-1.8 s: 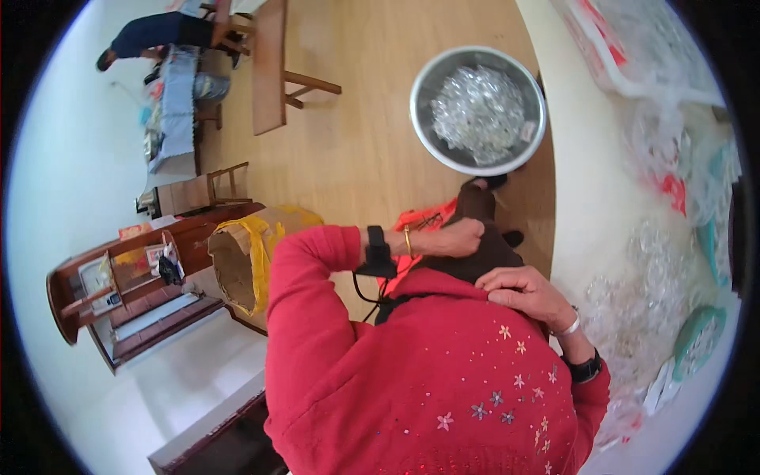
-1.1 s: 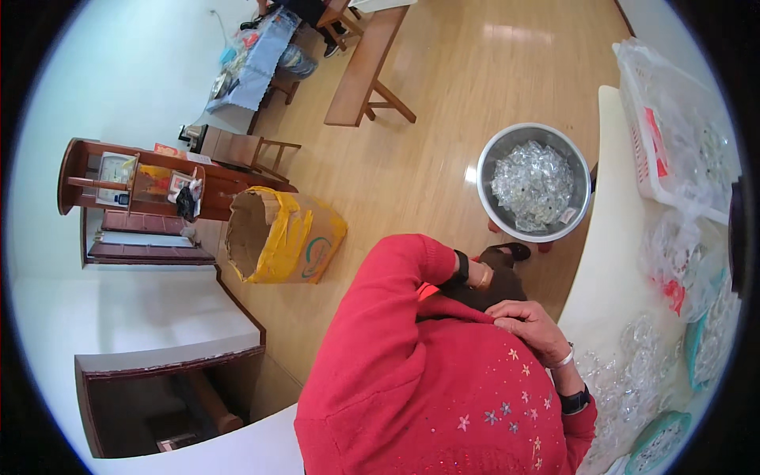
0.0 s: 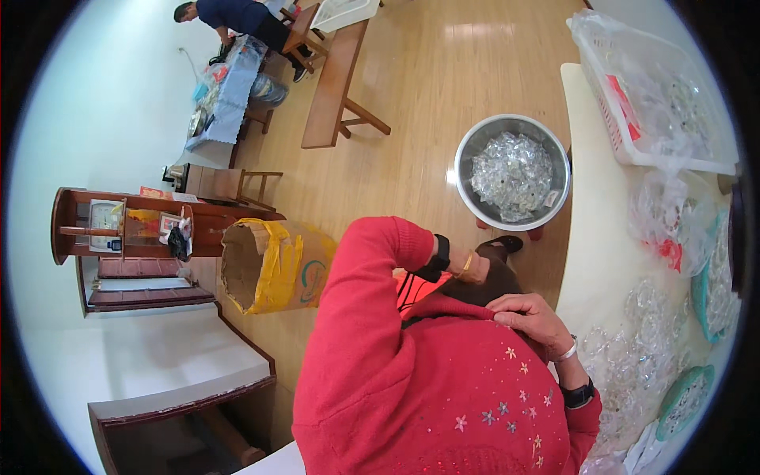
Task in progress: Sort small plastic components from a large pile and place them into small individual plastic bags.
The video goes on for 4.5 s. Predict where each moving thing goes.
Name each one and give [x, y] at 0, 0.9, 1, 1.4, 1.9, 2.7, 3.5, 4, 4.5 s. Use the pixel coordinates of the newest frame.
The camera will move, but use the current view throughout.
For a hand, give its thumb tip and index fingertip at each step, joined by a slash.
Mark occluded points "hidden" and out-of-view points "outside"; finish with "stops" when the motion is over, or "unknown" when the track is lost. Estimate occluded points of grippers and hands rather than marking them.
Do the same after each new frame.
left hand: [469, 279]/[471, 277] [498, 283]/[491, 277] [504, 274]/[500, 275] [500, 245]/[506, 246] [525, 246]/[530, 247] [641, 326]/[636, 330] [646, 348]/[645, 348] [684, 350]/[685, 349] [612, 436]/[625, 440]
right hand: [499, 318]/[492, 315] [539, 288]/[548, 280] [541, 287]/[550, 281] [544, 326]/[545, 318] [540, 353]/[541, 349] [639, 350]/[637, 340] [622, 393]/[622, 387] [567, 427]/[568, 420] [542, 420]/[544, 415]

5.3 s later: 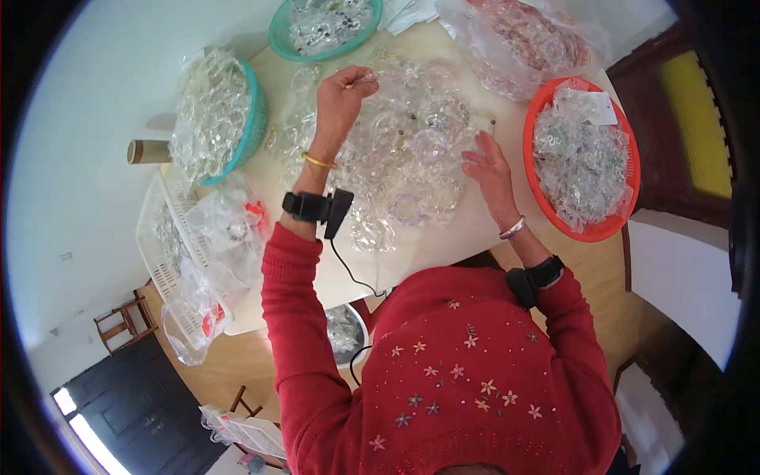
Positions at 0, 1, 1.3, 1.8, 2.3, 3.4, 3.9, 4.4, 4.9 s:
bagged clear bead bracelet: hidden [374, 233] [374, 233] [374, 233] [357, 219] [402, 221] [211, 163] hidden hidden
left hand: [377, 82]/[378, 78] [369, 191]/[375, 186] [325, 224]/[310, 214] [372, 244]/[347, 230] [360, 230]/[353, 226] [400, 235]/[403, 240] [239, 179]/[245, 173] [333, 211]/[313, 199] [270, 218]/[269, 213]
right hand: [471, 161]/[482, 134] [531, 66]/[527, 62] [505, 111]/[495, 105] [457, 215]/[458, 212] [445, 178]/[443, 171] [416, 204]/[417, 207] [419, 201]/[417, 202] [414, 213]/[412, 213] [392, 212]/[391, 212]

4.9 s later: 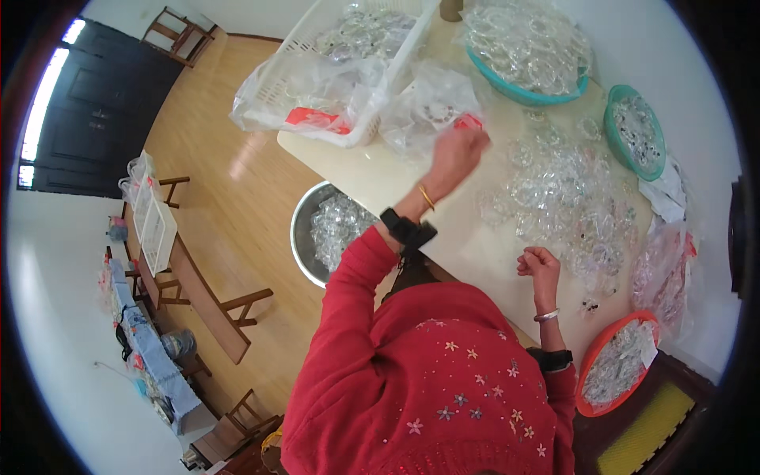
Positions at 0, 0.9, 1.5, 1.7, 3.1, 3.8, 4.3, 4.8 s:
bagged pale bead bracelet: hidden hidden [444, 33] [497, 3] [601, 140] [600, 160] [548, 186] [544, 201]
left hand: [484, 148]/[483, 143] [441, 64]/[437, 58] [445, 26]/[444, 21] [498, 4]/outside [591, 142]/[597, 133] [597, 164]/[596, 146] [545, 193]/[553, 177] [534, 206]/[544, 190]
right hand: [527, 253]/[523, 251] [569, 250]/[589, 240] [567, 247]/[586, 237] [565, 247]/[584, 236] [564, 247]/[584, 236] [560, 241]/[583, 230] [569, 252]/[588, 244] [575, 315]/[590, 317]

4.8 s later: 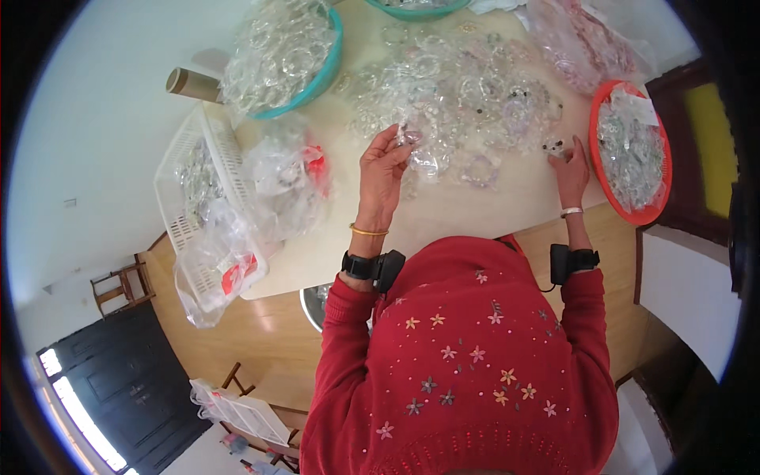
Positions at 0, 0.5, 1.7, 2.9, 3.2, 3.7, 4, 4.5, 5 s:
bagged bracelet with dark beads: [555, 147] [521, 143] [422, 170] hidden hidden hidden hidden hidden hidden
bunch of bagged bracelets: hidden hidden hidden [429, 144] [429, 126] [428, 93] [424, 94] [424, 117] [401, 124]
left hand: [406, 149]/[400, 126] [392, 157]/[386, 143] [410, 169]/[408, 165] [412, 174]/[381, 151] [431, 143]/[401, 131] [398, 109]/[388, 100] [387, 118]/[378, 105] [422, 143]/[407, 122] [436, 172]/[437, 179]
right hand: [554, 157]/[567, 142] [528, 135]/[525, 134] [425, 146]/[436, 159] [496, 161]/[493, 154] [449, 136]/[445, 143] [458, 96]/[460, 105] [472, 93]/[470, 100] [448, 122]/[439, 122] [458, 154]/[468, 162]

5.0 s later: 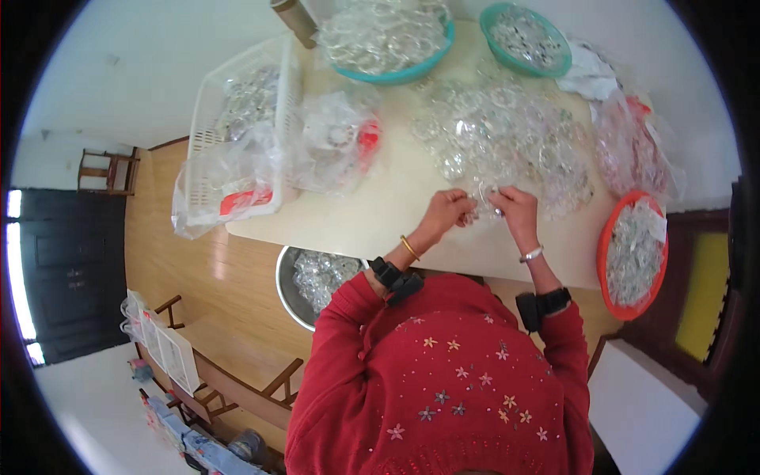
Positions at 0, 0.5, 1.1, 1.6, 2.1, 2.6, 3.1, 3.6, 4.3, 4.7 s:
clear plastic bag with red print: [336, 140] [336, 140] [336, 140] [325, 139] [342, 139] [354, 148] [361, 155] [361, 160] [373, 162] [370, 164]
left hand: [473, 199]/[470, 205] [467, 146]/[468, 137] [372, 231]/[371, 222] [333, 183]/[326, 172] [349, 180]/[343, 175] [359, 158]/[350, 147] [356, 174]/[350, 160] [336, 174]/[329, 156] [325, 182]/[319, 162] [327, 181]/[331, 164]
right hand: [496, 193]/[500, 205] [502, 212]/[498, 205] [369, 130]/[363, 96] [321, 84]/[335, 86] [321, 86]/[324, 81] [350, 96]/[351, 85] [371, 102]/[372, 89] [389, 108]/[394, 90] [404, 122]/[420, 87] [448, 140]/[461, 113]

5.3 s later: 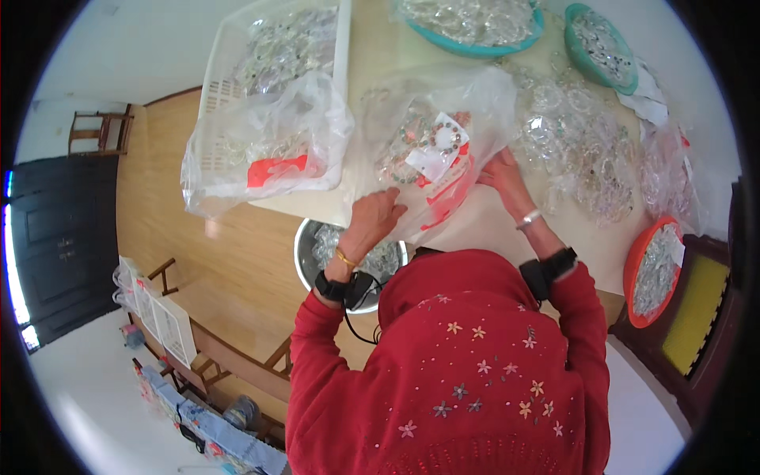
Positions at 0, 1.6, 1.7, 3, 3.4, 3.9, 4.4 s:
clear plastic bag with red print: [433, 152] [457, 115] stops
bagged white bead bracelet: hidden hidden hidden [575, 95] [589, 106] [560, 98] [602, 155]
left hand: [400, 207]/[397, 195] [470, 208]/[482, 194] [471, 207]/[483, 192] [578, 112]/[561, 75] [592, 120]/[587, 98] [567, 113]/[553, 71] [587, 154]/[585, 125]
right hand: [485, 153]/[483, 142] [572, 125]/[581, 103] [583, 128]/[594, 108] [591, 205]/[618, 193] [593, 207]/[620, 195] [595, 206]/[621, 195] [613, 192]/[620, 177]

